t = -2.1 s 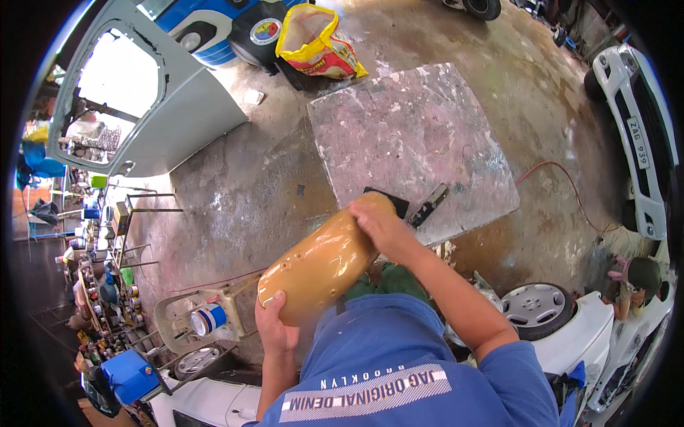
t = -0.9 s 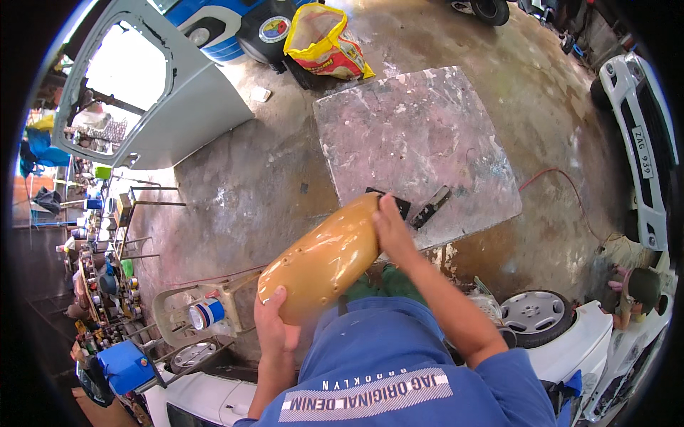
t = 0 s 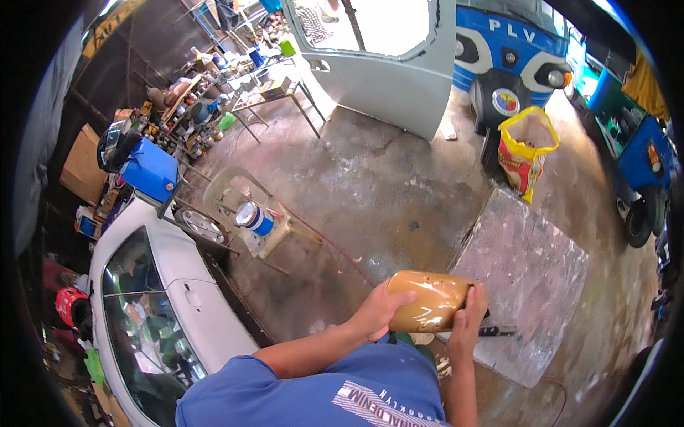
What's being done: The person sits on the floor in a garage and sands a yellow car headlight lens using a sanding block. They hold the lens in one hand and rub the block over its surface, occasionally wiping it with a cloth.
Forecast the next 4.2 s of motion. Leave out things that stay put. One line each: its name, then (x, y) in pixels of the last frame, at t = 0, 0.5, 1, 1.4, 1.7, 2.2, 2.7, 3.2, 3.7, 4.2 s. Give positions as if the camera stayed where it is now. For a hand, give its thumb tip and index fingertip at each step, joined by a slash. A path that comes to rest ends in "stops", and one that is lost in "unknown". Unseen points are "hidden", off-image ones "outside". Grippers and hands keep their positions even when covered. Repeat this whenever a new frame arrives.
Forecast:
glossy yellow curved plastic fender: (430, 301) (440, 303) (434, 298) (431, 291) (431, 293) (442, 312) (470, 319) (469, 322) (441, 329) (447, 328)
black sandpaper sheet: (469, 290) (470, 295) (470, 300) (483, 296) (478, 290) (471, 294) (462, 298) (450, 303) hidden hidden
left hand: (414, 296)/(421, 282) (415, 297)/(421, 281) (401, 290)/(409, 271) (390, 277)/(397, 259) (392, 280)/(399, 260) (405, 309)/(415, 288) (416, 330)/(421, 308) (418, 337)/(424, 320) (412, 340)/(417, 322) (410, 339)/(415, 320)
right hand: (464, 311)/(477, 289) (481, 311)/(486, 296) (462, 318)/(468, 297) (466, 312)/(467, 293) (463, 310)/(461, 289) (484, 317)/(479, 300) (450, 335)/(448, 308) (440, 345)/(438, 316) (473, 339)/(471, 317) (495, 314)/(489, 303)

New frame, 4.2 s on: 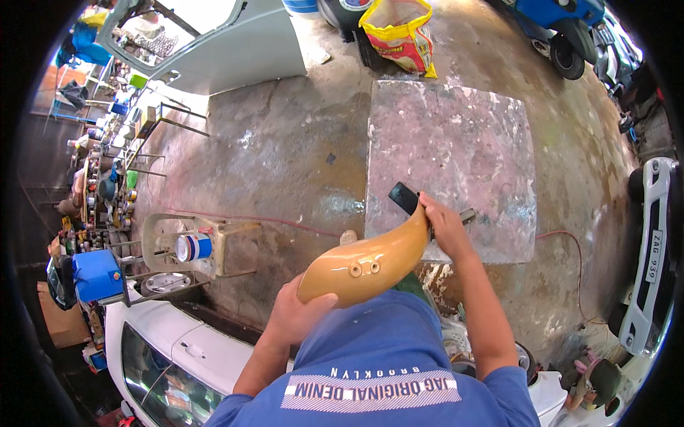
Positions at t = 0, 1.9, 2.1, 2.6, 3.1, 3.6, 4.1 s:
glossy yellow curved plastic fender: (369, 266) (354, 260) (353, 256) (354, 252) (352, 249) (352, 248) (361, 255)
black sandpaper sheet: hidden hidden (391, 222) (394, 222) (397, 221) (400, 220) (440, 231)
left hand: (331, 299)/(330, 275) (316, 281)/(317, 256) (313, 278)/(314, 252) (311, 275)/(309, 245) (308, 271)/(308, 244) (311, 268)/(313, 239) (328, 274)/(333, 243)
right hand: (429, 215)/(419, 205) (377, 267)/(378, 228) (387, 257)/(390, 220) (409, 230)/(404, 204) (406, 230)/(407, 205) (396, 252)/(398, 219) (435, 253)/(432, 199)

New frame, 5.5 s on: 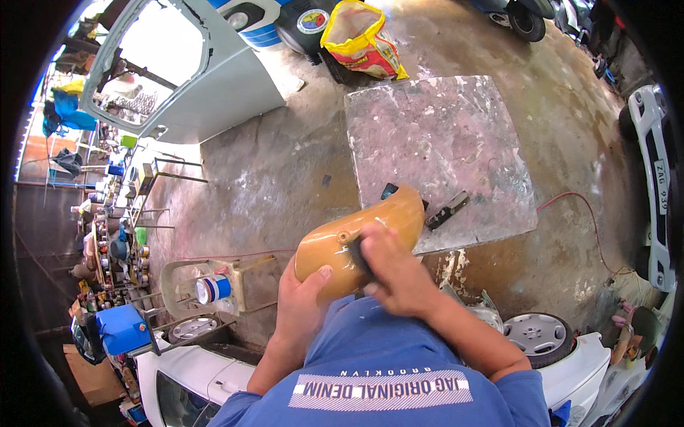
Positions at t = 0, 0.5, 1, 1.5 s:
glossy yellow curved plastic fender: (355, 241) (360, 225) (374, 232) (381, 235)
black sandpaper sheet: (361, 257) (358, 267) (336, 267) (326, 270)
left hand: (328, 267)/(330, 240) (337, 273)/(339, 238) (350, 287)/(347, 253) (353, 292)/(349, 259)
right hand: (369, 283)/(367, 236) (365, 297)/(346, 246) (349, 315)/(327, 262) (341, 313)/(326, 256)

